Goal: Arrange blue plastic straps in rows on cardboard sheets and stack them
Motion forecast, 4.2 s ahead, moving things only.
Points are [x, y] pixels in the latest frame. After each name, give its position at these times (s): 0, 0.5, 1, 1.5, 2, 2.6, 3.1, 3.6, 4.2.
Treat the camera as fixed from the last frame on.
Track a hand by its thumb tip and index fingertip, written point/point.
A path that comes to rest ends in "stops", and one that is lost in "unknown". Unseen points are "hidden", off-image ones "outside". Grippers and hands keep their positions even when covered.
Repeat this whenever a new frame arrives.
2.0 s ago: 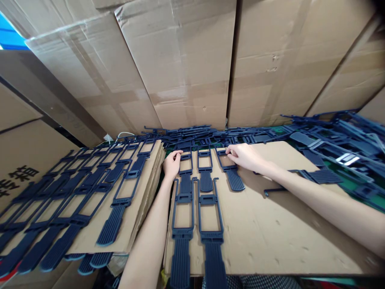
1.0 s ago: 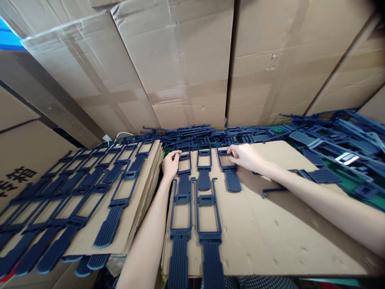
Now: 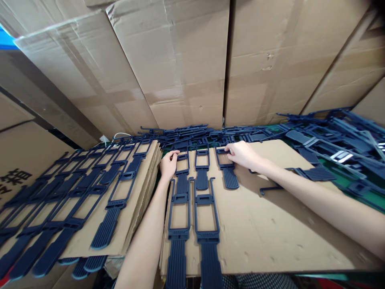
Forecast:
blue plastic strap: [295, 176] [295, 176] [295, 176] [295, 176] [295, 176] [295, 176] [295, 176] [295, 176] [284, 182]
right hand: [231, 154]/[226, 152] [229, 155]/[224, 153] [228, 155]/[224, 153] [207, 147]/[211, 148] [206, 148]/[210, 145] [210, 152]/[212, 155] unknown

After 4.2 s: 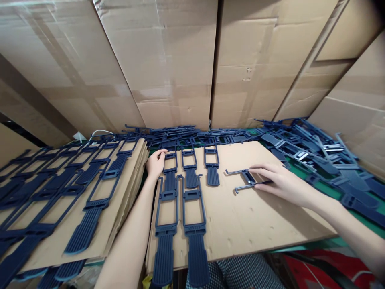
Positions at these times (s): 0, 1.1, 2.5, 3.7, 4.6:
blue plastic strap: [260, 177] [229, 222] [224, 208] stops
right hand: [256, 185]/[249, 172] [227, 194]/[222, 186] [213, 181]/[210, 171] [213, 184]/[209, 178] [218, 174]/[215, 169]

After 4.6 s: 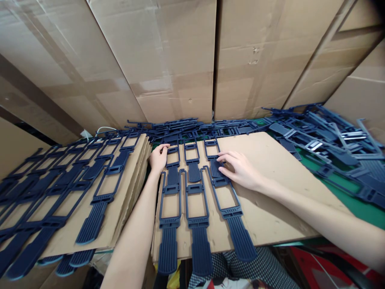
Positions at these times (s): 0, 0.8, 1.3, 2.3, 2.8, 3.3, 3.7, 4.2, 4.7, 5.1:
right hand: [221, 168]/[218, 163] [220, 168]/[216, 164] [220, 180]/[215, 174] [225, 198]/[214, 191] unknown

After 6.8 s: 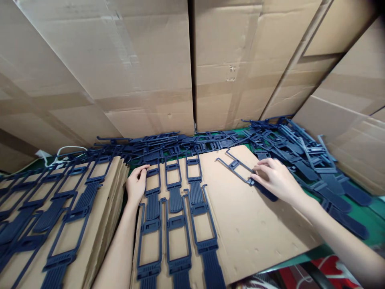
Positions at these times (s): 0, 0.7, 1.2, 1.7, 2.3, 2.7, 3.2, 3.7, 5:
blue plastic strap: [247, 176] [249, 171] [232, 178] [219, 176] stops
right hand: [252, 175]/[254, 171] [254, 169]/[254, 171] [238, 188]/[232, 183] [225, 187]/[218, 179] [199, 190]/[195, 177] [199, 190]/[195, 178] [201, 201]/[195, 191] [201, 203]/[195, 194] [269, 167]/[273, 168]

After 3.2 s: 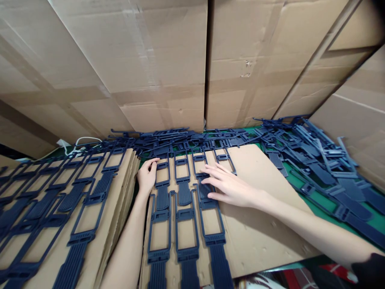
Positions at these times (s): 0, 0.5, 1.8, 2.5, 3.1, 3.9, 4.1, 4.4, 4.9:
blue plastic strap: hidden hidden hidden [278, 150] [288, 158] [273, 174] [269, 176] stops
right hand: [210, 196]/[204, 186] [210, 197]/[204, 188] [281, 167]/[285, 168] [288, 154]/[287, 159] [322, 177]/[325, 177] [309, 194]/[315, 205] [297, 191]/[299, 192] [253, 206]/[245, 191] [238, 206]/[230, 192]

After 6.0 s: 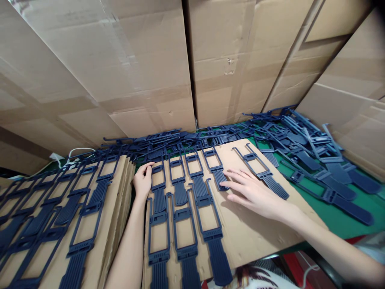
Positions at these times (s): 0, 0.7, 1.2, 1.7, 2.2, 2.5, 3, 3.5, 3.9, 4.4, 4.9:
blue plastic strap: [260, 169] [263, 170] [247, 212] [237, 216] stops
right hand: [230, 196]/[221, 185] [262, 178]/[267, 165] [245, 217]/[247, 199] [232, 224]/[233, 203] [234, 224]/[238, 191] [233, 224]/[237, 192] [236, 218]/[236, 192] [225, 205]/[218, 189] [225, 204]/[220, 189] [226, 204]/[218, 189] [226, 203]/[220, 192]

